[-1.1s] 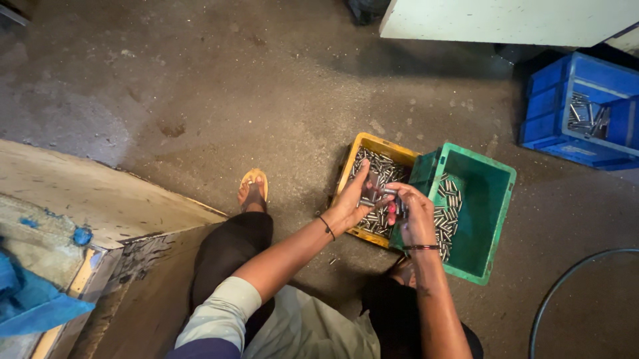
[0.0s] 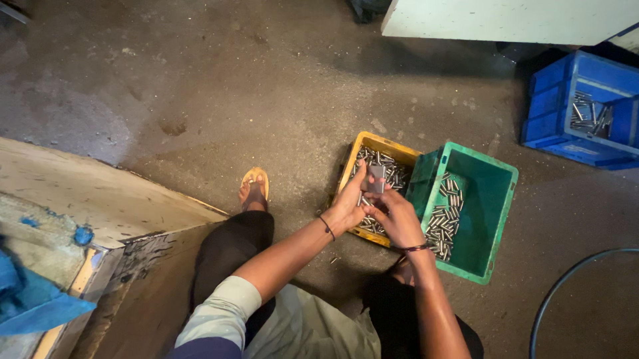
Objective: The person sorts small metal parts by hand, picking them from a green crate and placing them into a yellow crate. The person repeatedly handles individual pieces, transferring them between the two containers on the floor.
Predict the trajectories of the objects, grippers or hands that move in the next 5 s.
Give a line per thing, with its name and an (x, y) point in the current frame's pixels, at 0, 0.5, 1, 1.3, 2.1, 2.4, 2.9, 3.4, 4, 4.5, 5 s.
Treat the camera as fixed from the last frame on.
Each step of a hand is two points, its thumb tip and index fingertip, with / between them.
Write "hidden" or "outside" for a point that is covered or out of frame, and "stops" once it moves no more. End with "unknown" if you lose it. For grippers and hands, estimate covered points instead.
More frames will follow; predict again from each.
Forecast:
flat dark metal gauge block: (376, 178) (374, 184) (374, 193) (374, 184) (376, 193) (378, 193) (375, 188) (374, 190) (369, 182) (373, 188) (372, 188)
left hand: (358, 166)/(374, 182) (359, 162)/(372, 180) (367, 165)/(376, 184) (359, 159)/(376, 183) (369, 165)/(381, 188) (370, 163)/(379, 188) (366, 162)/(386, 184) (366, 161)/(383, 182) (356, 158)/(378, 170) (364, 161)/(383, 178) (362, 161)/(389, 181)
right hand: (366, 209)/(372, 195) (387, 200)/(389, 181) (382, 198)/(384, 190) (373, 205)/(380, 197) (388, 195)/(386, 190) (392, 196)/(390, 193) (369, 205)/(371, 207) (387, 197)/(382, 188) (399, 199)/(395, 183) (374, 204)/(381, 190) (379, 199)/(382, 191)

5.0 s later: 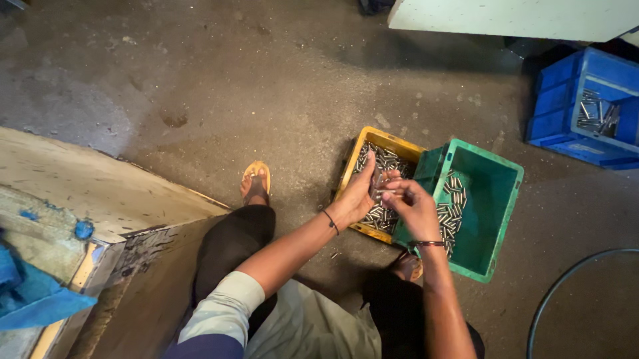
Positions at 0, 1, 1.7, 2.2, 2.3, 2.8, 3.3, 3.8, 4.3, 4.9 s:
flat dark metal gauge block: (376, 184) (378, 184) (373, 182) (373, 181) (366, 180) (371, 181) (377, 183) (390, 186) (383, 186) (383, 184)
left hand: (367, 157)/(394, 177) (368, 157)/(389, 177) (362, 154)/(375, 172) (364, 156)/(383, 173) (359, 156)/(371, 166) (364, 155)/(377, 171) (369, 163)/(382, 179) (384, 167)/(388, 185) (376, 165)/(379, 184) (375, 165)/(378, 184)
right hand: (384, 195)/(387, 188) (390, 190)/(392, 178) (400, 188)/(401, 181) (383, 194)/(388, 185) (385, 195)/(386, 183) (390, 187)/(385, 182) (440, 188)/(453, 179) (415, 229)/(435, 203) (413, 236)/(425, 206) (420, 215)/(422, 203)

